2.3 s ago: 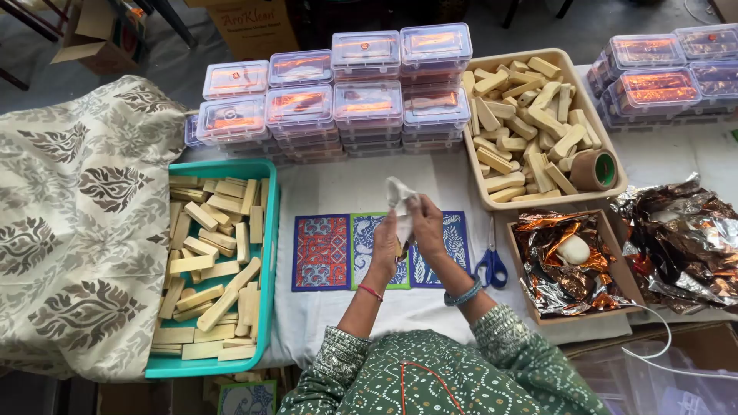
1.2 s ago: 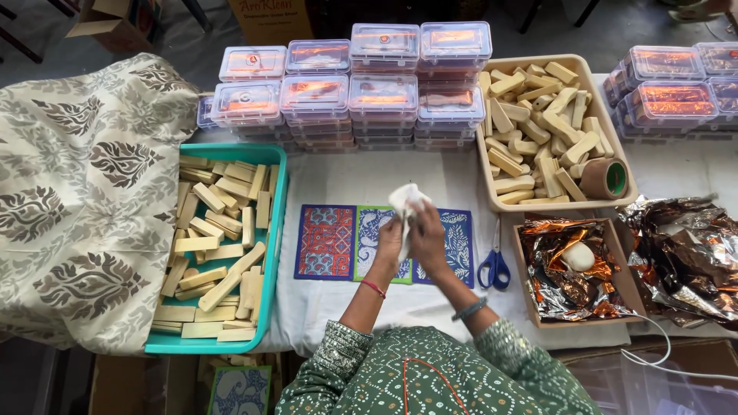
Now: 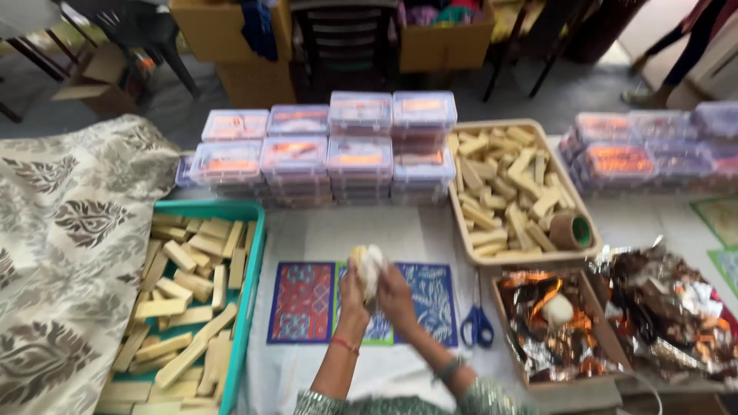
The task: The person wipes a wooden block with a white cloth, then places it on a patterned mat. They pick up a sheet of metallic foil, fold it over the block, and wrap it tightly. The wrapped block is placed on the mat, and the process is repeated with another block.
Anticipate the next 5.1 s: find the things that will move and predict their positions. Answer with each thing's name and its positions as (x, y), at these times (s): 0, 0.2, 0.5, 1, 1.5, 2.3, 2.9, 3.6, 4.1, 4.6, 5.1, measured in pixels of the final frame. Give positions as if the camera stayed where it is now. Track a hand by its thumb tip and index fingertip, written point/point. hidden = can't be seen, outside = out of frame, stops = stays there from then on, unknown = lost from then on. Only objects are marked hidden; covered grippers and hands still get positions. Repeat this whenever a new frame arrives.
white cloth: (370, 266) (362, 289) (363, 254) (360, 274) (369, 263) (368, 279) (379, 255) (387, 269) (381, 265) (380, 299) (400, 270)
grooved wooden block: (359, 264) (354, 261) (363, 282) (350, 255) (359, 278) (348, 260) (354, 271) (359, 274) (377, 294) (367, 290) (376, 287)
left hand: (350, 257)/(368, 258) (340, 257)/(357, 257) (355, 261)/(360, 251) (341, 251)/(354, 246) (374, 274)/(371, 258) (343, 260)/(351, 251) (367, 277)/(361, 260) (351, 273)/(350, 263) (376, 283)/(383, 275) (356, 279)/(359, 275) (378, 288)/(373, 285)
right hand: (380, 279)/(377, 260) (371, 310)/(365, 284) (368, 254)/(368, 234) (366, 278)/(366, 272) (373, 258)/(373, 248) (366, 289)/(367, 268) (374, 275)/(372, 254) (386, 275)/(382, 267) (380, 272)/(378, 256) (374, 309)/(375, 288) (392, 281)/(396, 268)

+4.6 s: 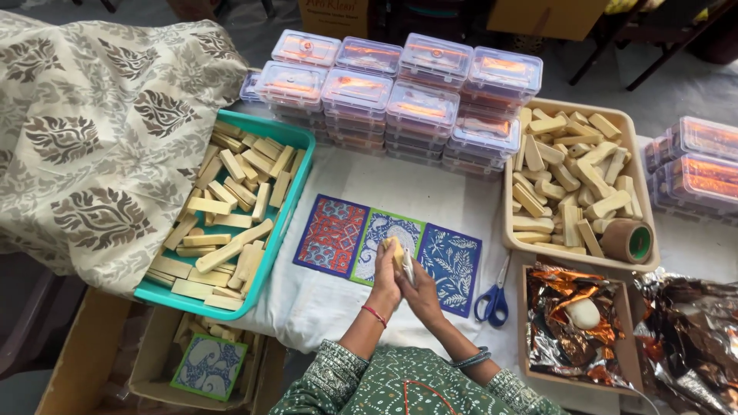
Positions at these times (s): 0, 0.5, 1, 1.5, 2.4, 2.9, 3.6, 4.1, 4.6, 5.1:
white cloth: (407, 265) (434, 244) (431, 272) (442, 270) (443, 250) (418, 240) (426, 269) (410, 235) (422, 221) (410, 224)
grooved wooden block: (397, 252) (403, 251) (378, 240) stops
rounded wooden block: (218, 256) (218, 256) (218, 256) (218, 256) (286, 225) (407, 267) (412, 265) (401, 235) (405, 252) (401, 253)
left hand: (389, 240)/(392, 237) (407, 255)/(403, 250) (380, 251)/(374, 249) (332, 250)/(328, 239) (279, 228)/(285, 218) (400, 244)/(413, 242) (399, 249)/(409, 250) (388, 230)/(401, 220) (409, 245)/(414, 228) (381, 226)/(403, 232)
right hand: (398, 273)/(405, 254) (423, 252)/(431, 241) (447, 265)/(450, 257) (451, 262)/(461, 252) (439, 250)/(444, 240) (416, 261)/(413, 243) (428, 285)/(426, 269) (408, 252)/(406, 233) (419, 238)/(419, 221) (407, 234)/(410, 219)

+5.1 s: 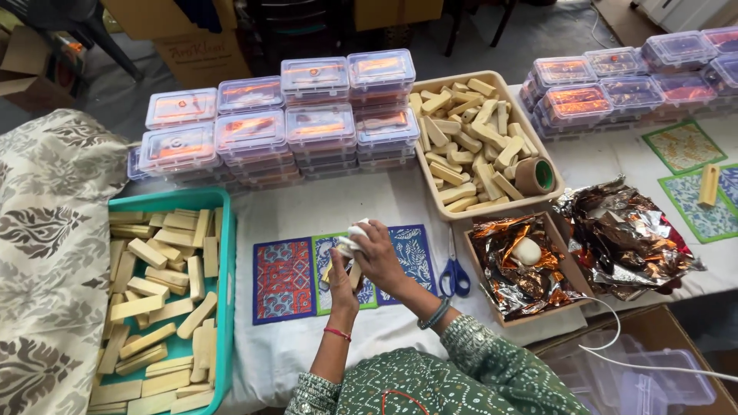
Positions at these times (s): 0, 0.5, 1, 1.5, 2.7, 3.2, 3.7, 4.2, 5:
white cloth: (353, 240) (354, 253) (361, 232) (358, 288) (357, 279) (354, 244) (379, 252) (357, 227) (386, 226)
rounded wooden block: (355, 271) (358, 279) (367, 273) (348, 254) (354, 257) (357, 272) (347, 255) (366, 274) (370, 255)
left hand: (327, 253)/(350, 249) (347, 258)/(356, 253) (342, 255)/(364, 252) (320, 250)/(346, 240) (329, 259)/(354, 245) (329, 254)/(350, 242) (334, 248)/(350, 242) (352, 253)/(361, 241) (379, 264)/(376, 251)
right hand: (354, 250)/(350, 235) (360, 265)/(352, 250) (358, 237)/(358, 229) (368, 299)/(354, 287) (354, 296)/(347, 283) (354, 260)/(347, 246) (375, 260)/(368, 249) (351, 237)/(351, 219) (378, 233)/(383, 221)

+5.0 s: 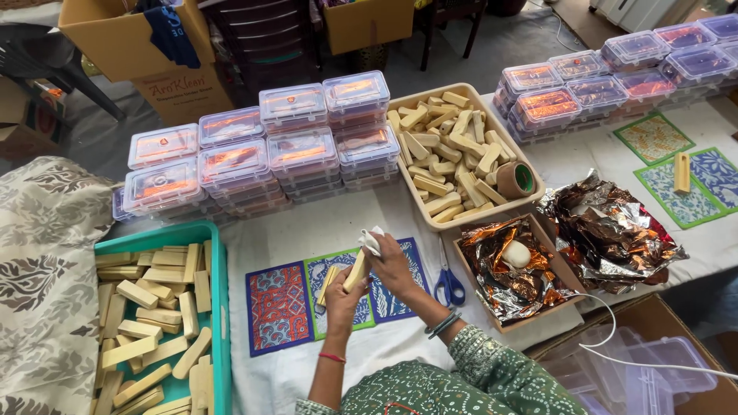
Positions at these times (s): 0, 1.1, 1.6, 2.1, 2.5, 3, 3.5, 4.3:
white cloth: (370, 241) (360, 246) (347, 276) (358, 277) (389, 260) (367, 271) (377, 234) (363, 270)
rounded wooden block: (356, 271) (355, 280) (347, 265) (339, 259) (367, 278) (370, 259) (371, 271) (353, 257)
left hand: (366, 279)/(363, 266) (346, 273)/(349, 271) (330, 275)/(348, 264) (321, 274)/(344, 259) (345, 274)/(350, 268) (363, 280)/(370, 277) (354, 279)/(380, 284) (348, 277)/(354, 270)
right hand: (363, 249)/(367, 237) (356, 263)/(350, 242) (352, 283)/(346, 264) (349, 291)/(351, 266) (380, 270)/(377, 265) (366, 279)/(359, 264) (377, 234)/(371, 239) (359, 279)/(361, 263)

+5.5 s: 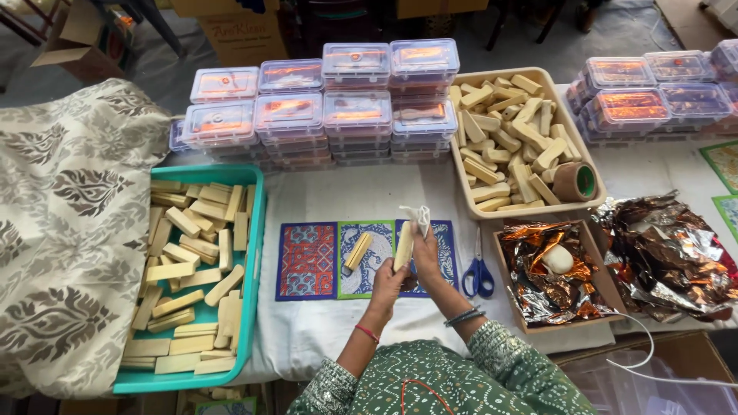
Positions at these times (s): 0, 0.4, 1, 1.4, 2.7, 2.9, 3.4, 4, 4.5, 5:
white cloth: (417, 217) (415, 255) (422, 266) (423, 267) (473, 246) (481, 248) (484, 263) stops
grooved wooden block: (357, 250) (357, 250) (357, 250) (356, 246) (343, 260) stops
rounded wooden block: (404, 246) (332, 251) stops
copper and silver foil sheet: (546, 270) (546, 270) (546, 270) (546, 270) (546, 270) (546, 270) (546, 270) (546, 267) (488, 234) (394, 263)
left hand: (407, 263)/(408, 265) (335, 263)/(339, 267) (321, 257)/(323, 257) (363, 260)/(347, 249) (397, 292)/(395, 284) (396, 290)/(398, 285) (396, 285)/(400, 282) (395, 287)/(398, 282) (399, 283)/(393, 278) (361, 260)/(387, 262)
right hand: (417, 222)/(411, 219) (413, 263)/(409, 267) (419, 268)/(415, 269) (421, 268)/(417, 267) (476, 253)/(486, 246) (477, 258)/(494, 242) (501, 289)/(505, 273) (588, 266)/(591, 261) (567, 245)/(563, 243) (439, 284)/(440, 277)

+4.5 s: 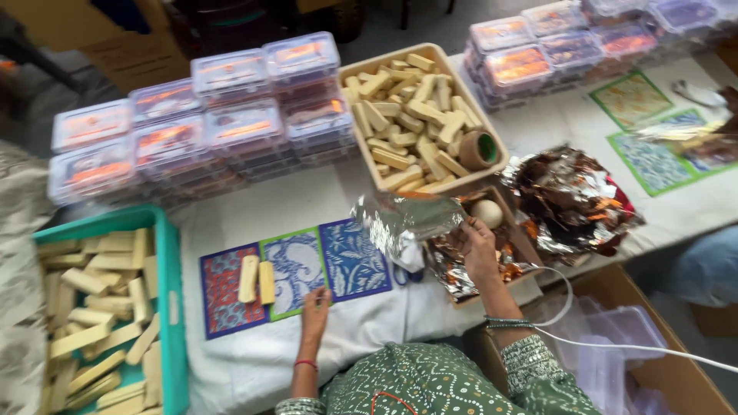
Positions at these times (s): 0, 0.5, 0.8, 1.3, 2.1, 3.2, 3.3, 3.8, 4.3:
copper and silver foil sheet: (409, 221) (316, 275) (307, 289) (294, 283) (318, 307) (322, 327) (322, 325) (327, 272) (322, 271)
left hand: (328, 292)/(324, 287) (269, 284)/(303, 277) (259, 281)/(280, 274) (278, 298)/(271, 293) (297, 318)/(303, 313) (312, 329)/(324, 324) (310, 325)/(318, 318) (292, 295)/(300, 281) (300, 296)/(301, 295)
right hand: (466, 222)/(462, 220) (351, 290)/(349, 284) (341, 300)/(333, 296) (334, 300)/(329, 296) (326, 271)/(317, 255) (333, 341)/(331, 309) (334, 336)/(331, 314) (338, 282)/(339, 277) (342, 256)/(341, 260)

